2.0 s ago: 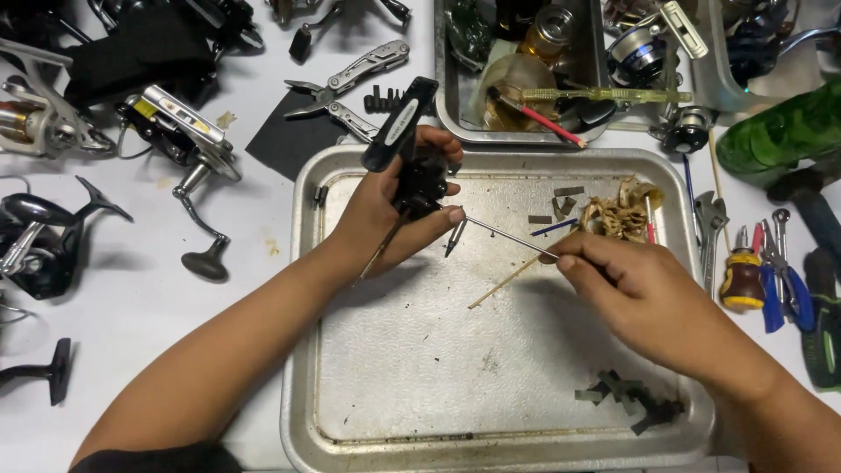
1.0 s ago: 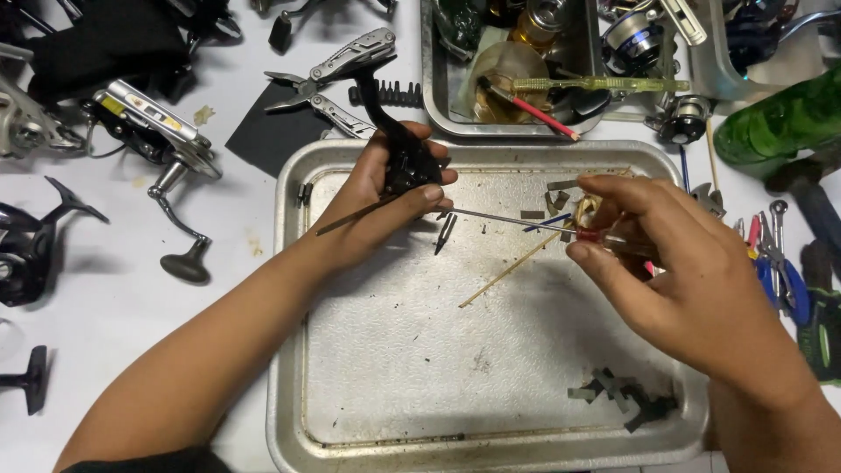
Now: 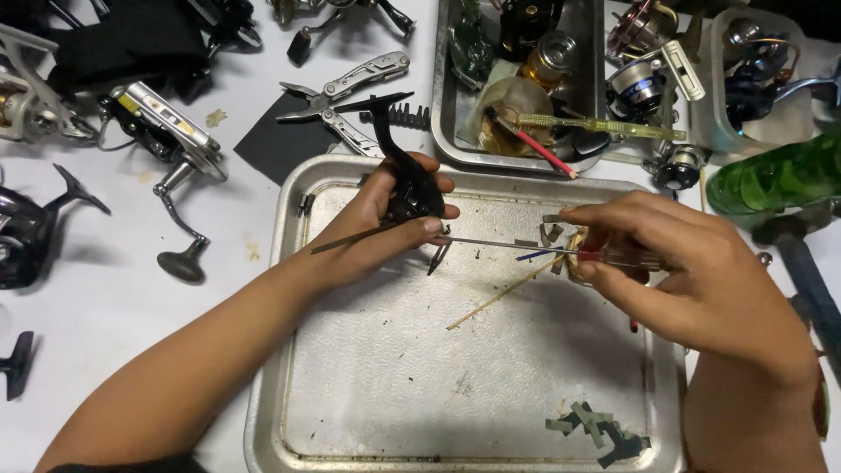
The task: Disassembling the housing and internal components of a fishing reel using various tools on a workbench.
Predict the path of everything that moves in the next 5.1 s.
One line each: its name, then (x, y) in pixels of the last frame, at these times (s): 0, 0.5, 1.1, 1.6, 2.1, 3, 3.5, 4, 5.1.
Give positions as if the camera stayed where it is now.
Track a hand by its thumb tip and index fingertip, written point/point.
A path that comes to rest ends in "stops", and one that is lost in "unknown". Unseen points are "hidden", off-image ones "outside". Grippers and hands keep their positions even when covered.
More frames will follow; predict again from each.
black fishing reel body: (414, 194) (421, 184) (447, 172) (433, 166) (432, 164) (423, 156) (422, 157) (421, 155) (429, 160)
long screwdriver with red and clear handle: (552, 250) (563, 254) (584, 232) (567, 236) (564, 241) (631, 264) (648, 273) (648, 266) (559, 235)
left hand: (434, 223)/(437, 168) (445, 220)/(449, 158) (472, 205)/(475, 146) (455, 196)/(460, 145) (452, 192)/(460, 143) (439, 182)/(446, 133) (439, 181)/(445, 133) (436, 182)/(442, 132) (448, 182)/(457, 142)
right hand: (580, 269)/(560, 222) (588, 274)/(567, 223) (612, 255)/(601, 224) (591, 254)/(569, 234) (586, 260)/(573, 242) (681, 278)/(659, 270) (705, 296)/(685, 277) (703, 291)/(687, 269) (601, 254)/(585, 247)

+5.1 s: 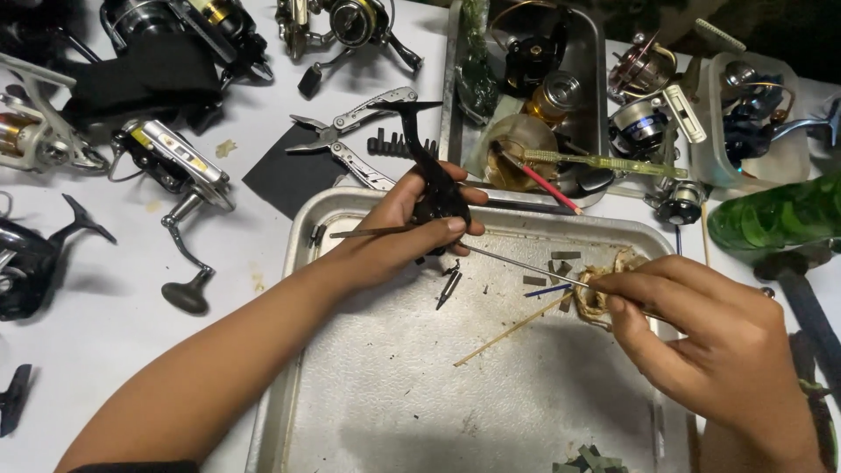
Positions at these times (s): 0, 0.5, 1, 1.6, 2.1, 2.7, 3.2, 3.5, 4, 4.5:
black fishing reel body: (440, 197) (443, 200) (442, 199) (485, 246) (522, 258) (434, 206) (335, 175) (280, 175) (232, 187) (405, 83)
long screwdriver with red and clear handle: (573, 281) (568, 284) (567, 283) (595, 325) (598, 325) (550, 355) (546, 358) stops
small dark metal pins: (448, 289) (448, 289) (448, 289) (448, 289) (448, 289) (448, 289) (438, 300) (402, 269) (339, 217) (351, 216)
left hand: (460, 221)/(468, 179) (463, 223)/(470, 181) (462, 225)/(466, 178) (514, 288)/(515, 221) (554, 300)/(550, 240) (456, 236)/(458, 184) (353, 196)/(352, 136) (295, 190)/(288, 121) (235, 202)/(229, 129) (436, 89)/(422, 53)
right hand: (613, 299)/(596, 289) (607, 300)/(593, 295) (592, 315)/(589, 274) (626, 358)/(620, 326) (619, 335)/(625, 330) (576, 370)/(584, 364) (465, 297)/(456, 292) (417, 266)/(416, 266) (363, 214)/(373, 218) (601, 136)/(612, 133)

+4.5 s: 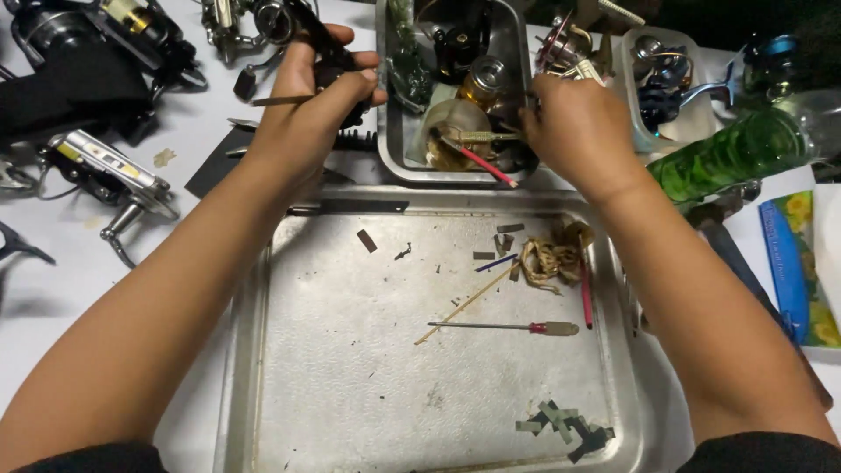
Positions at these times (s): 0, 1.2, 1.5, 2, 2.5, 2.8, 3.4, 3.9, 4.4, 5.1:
black fishing reel body: (335, 74) (304, 128) (234, 246) (231, 241) (217, 217) (367, 212) (363, 225) (379, 228) (389, 248) (389, 252)
long screwdriver with red and clear handle: (505, 327) (505, 327) (505, 327) (505, 327) (505, 327) (505, 327) (519, 323) (568, 329) (513, 318) (503, 316)
left hand: (364, 76)/(348, 44) (330, 153)/(316, 100) (256, 270)/(236, 219) (259, 258)/(232, 218) (244, 236)/(213, 187) (380, 234)/(387, 180) (316, 192)/(396, 187) (411, 262)/(411, 204) (426, 294)/(425, 212) (428, 294)/(425, 212)
right hand: (532, 112)/(542, 108) (623, 171)/(623, 160) (642, 295)/(641, 282) (624, 307)/(626, 286) (641, 288)/(651, 265) (545, 323)/(535, 303) (544, 336)/(548, 321) (623, 337)/(597, 333) (536, 330)/(525, 319) (526, 333)/(515, 322)

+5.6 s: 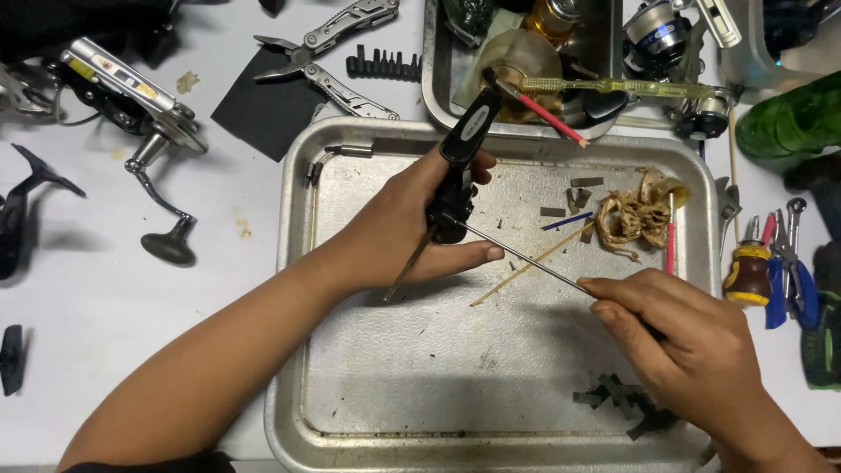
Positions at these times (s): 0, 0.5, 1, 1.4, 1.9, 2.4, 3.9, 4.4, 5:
black fishing reel body: (452, 201) (453, 200) (458, 220) (455, 204) (455, 207) (452, 206) (447, 198) (443, 188) (435, 182)
long screwdriver with red and clear handle: (570, 282) (558, 284) (561, 295) (569, 280) (568, 278) (567, 274) (584, 269) (589, 257) (489, 255)
left hand: (499, 255)/(493, 141) (489, 241)/(489, 160) (481, 242)/(493, 165) (479, 235)/(486, 158) (483, 237)/(485, 158) (482, 233)/(484, 156) (476, 229)/(480, 156) (477, 223)/(466, 144) (466, 213)/(462, 138)
right hand: (599, 307)/(586, 288) (601, 305)/(565, 287) (588, 321)/(557, 286) (627, 298)/(585, 285) (617, 292)/(576, 293) (616, 294)/(589, 301) (628, 290)/(630, 238) (609, 272)/(607, 253) (488, 236)/(489, 220)

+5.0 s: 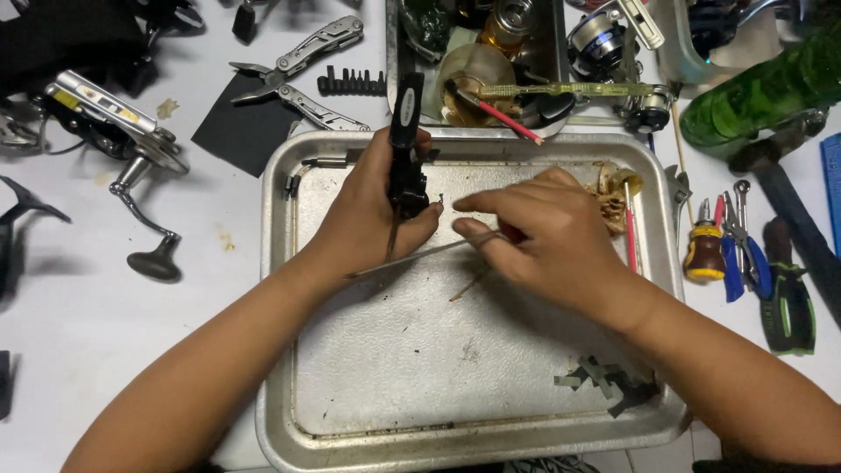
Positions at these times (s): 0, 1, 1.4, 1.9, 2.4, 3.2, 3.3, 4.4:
black fishing reel body: (406, 181) (406, 168) (369, 132) (394, 143) (425, 186) (444, 211) (442, 218) (429, 189)
long screwdriver with red and clear handle: (460, 243) (462, 189) (468, 177) (626, 269) (602, 290) (592, 303) (592, 303) hidden
left hand: (437, 207)/(428, 139) (430, 200)/(423, 129) (399, 153)/(360, 95) (416, 182)/(393, 93) (396, 200)/(433, 130) (430, 211)/(451, 151) (423, 214)/(470, 164) (410, 203)/(441, 135)
right hand: (458, 227)/(458, 212) (466, 169)/(469, 167) (481, 176)/(469, 170) (644, 291)/(641, 276) (616, 305)/(617, 307) (468, 222)/(447, 191) (464, 214)/(445, 192) (477, 218)/(481, 203)

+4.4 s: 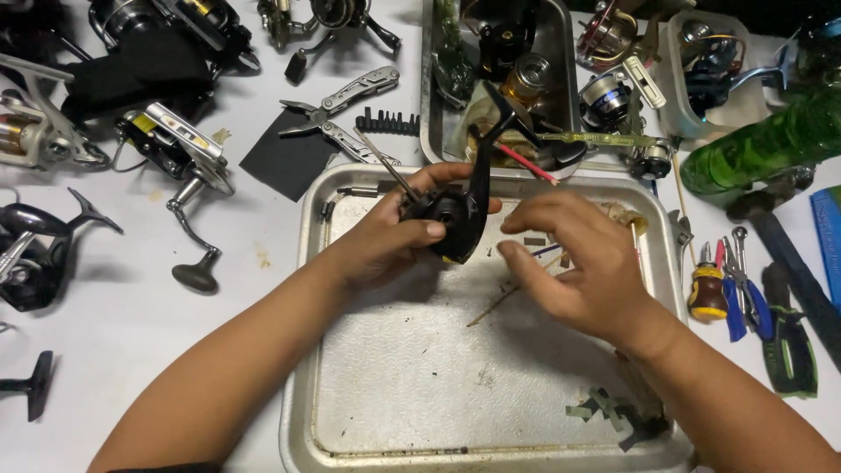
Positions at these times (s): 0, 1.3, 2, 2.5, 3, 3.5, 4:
black fishing reel body: (459, 219) (466, 224) (454, 201) (455, 196) (447, 194) (376, 115) (351, 120)
left hand: (444, 231)/(470, 173) (461, 254)/(477, 196) (468, 235)/(458, 176) (468, 226)/(453, 168) (454, 216)/(441, 163) (387, 133)/(360, 76) (361, 129)/(333, 94)
right hand: (503, 248)/(507, 234) (484, 258)/(494, 253) (475, 223)/(482, 233) (478, 221)/(480, 231) (538, 211)/(538, 222) (467, 218)/(457, 200) (444, 200)/(428, 182)

